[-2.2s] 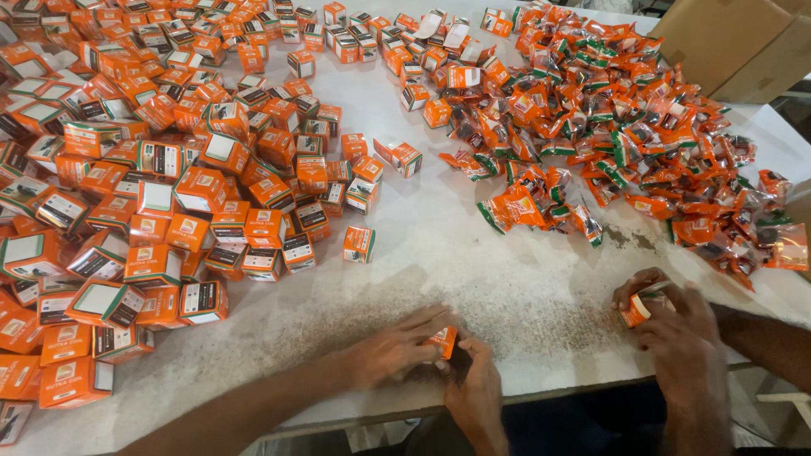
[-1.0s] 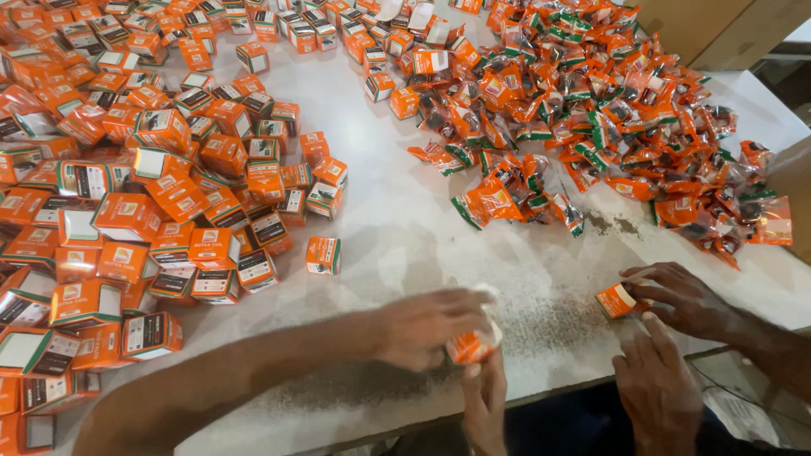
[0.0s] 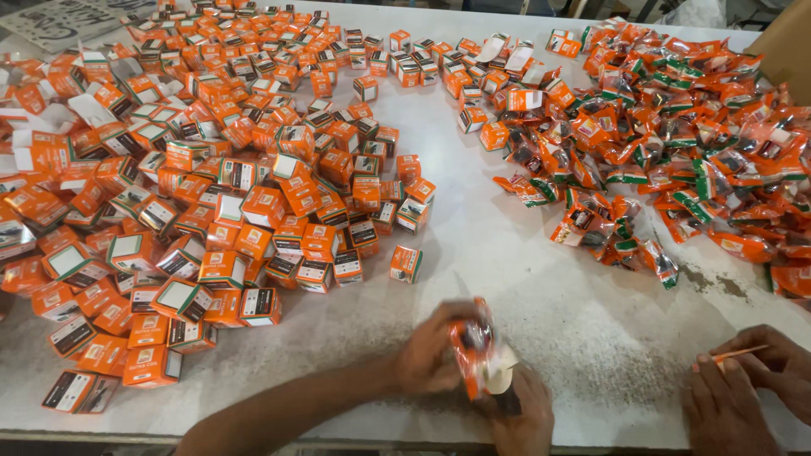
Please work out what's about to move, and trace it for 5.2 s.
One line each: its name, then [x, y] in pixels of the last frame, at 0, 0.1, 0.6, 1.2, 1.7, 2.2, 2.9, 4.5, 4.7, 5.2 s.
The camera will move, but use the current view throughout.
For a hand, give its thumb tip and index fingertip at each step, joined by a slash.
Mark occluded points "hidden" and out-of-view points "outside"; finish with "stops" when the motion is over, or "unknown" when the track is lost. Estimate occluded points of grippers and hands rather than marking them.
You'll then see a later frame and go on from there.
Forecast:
small orange carton: [501, 377] [502, 397] [506, 365] [496, 364] [492, 361] [487, 367] [493, 375] hidden hidden hidden
orange and green plastic packet: [471, 348] [484, 386] [499, 383] [487, 357] [483, 354] hidden hidden hidden hidden hidden
left hand: [472, 356]/[478, 335] [474, 393]/[484, 375] [485, 391]/[500, 367] [481, 364]/[481, 328] [481, 368]/[484, 353] [487, 358]/[491, 349] [481, 389]/[490, 378] unknown
right hand: [478, 396]/[502, 369] [481, 404]/[504, 367] [486, 388]/[508, 365] [477, 394]/[507, 361] [478, 388]/[496, 356] [479, 384]/[497, 358] [480, 379]/[517, 344] [492, 105]/[495, 106] [497, 118]/[489, 104] [509, 147]/[489, 138]

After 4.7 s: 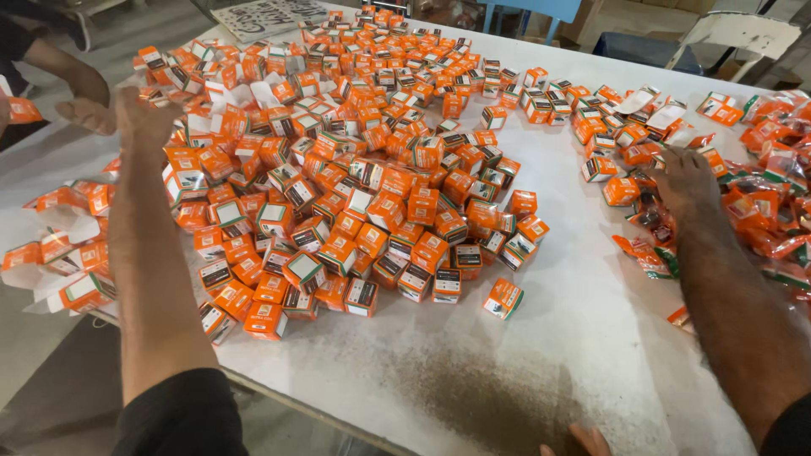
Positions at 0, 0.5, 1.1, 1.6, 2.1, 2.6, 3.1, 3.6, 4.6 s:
small orange carton: hidden [273, 120] [538, 262] [568, 451] [554, 454] [540, 428] [554, 447] [568, 444] [569, 422]
orange and green plastic packet: [646, 256] [646, 256] [646, 256] [646, 256] [622, 288] [553, 312] [567, 420] [566, 426] hidden
left hand: [191, 71]/[136, 59] [283, 125]/[262, 121] [512, 290]/[515, 278] [592, 236]/[608, 223] [599, 341]/[628, 311] [528, 340]/[542, 329] [537, 443]/[554, 434] [541, 455]/[557, 450] [563, 423]/[563, 411]
right hand: [631, 171]/[625, 156] [634, 203]/[612, 189] [608, 240]/[599, 236] [636, 309]/[641, 290] outside/[566, 440] [516, 447]/[580, 436] [535, 454]/[576, 436] [541, 453]/[578, 427] [539, 418]/[576, 397]

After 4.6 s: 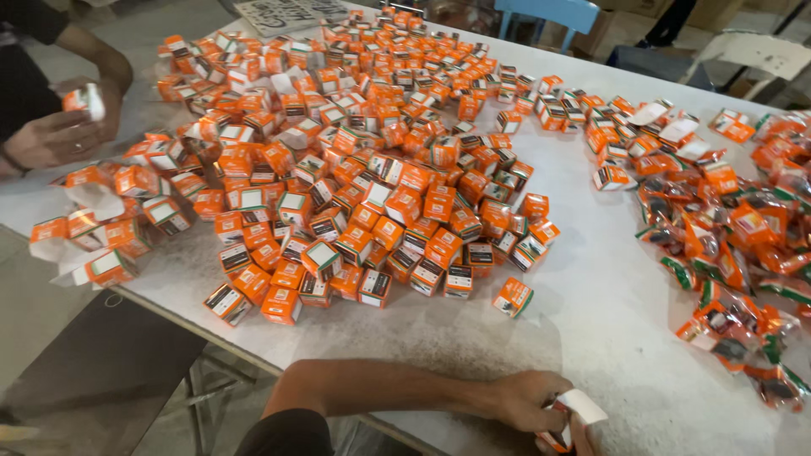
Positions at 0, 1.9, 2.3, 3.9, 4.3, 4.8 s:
small orange carton: [612, 177] [612, 177] [606, 188] [547, 455] [535, 425] [555, 424]
orange and green plastic packet: [712, 327] [712, 327] [712, 327] [551, 432] outside [563, 417]
left hand: [563, 425]/[563, 413] [570, 205]/[578, 187] [616, 203]/[617, 168] [509, 435]/[522, 437] outside [536, 444]/[560, 427]
right hand: [539, 419]/[577, 400] outside outside outside outside outside

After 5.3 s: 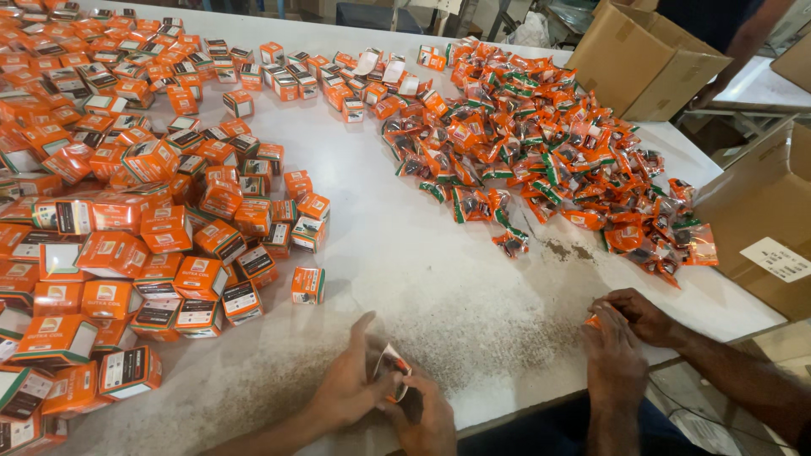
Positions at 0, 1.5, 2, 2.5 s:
left hand: [395, 374]/[387, 337] [381, 395]/[389, 382] [364, 383]/[384, 347] [231, 229]/[199, 177]
right hand: [595, 320]/[585, 285] [385, 404]/[417, 362] [385, 400]/[421, 353] [381, 403]/[422, 354]

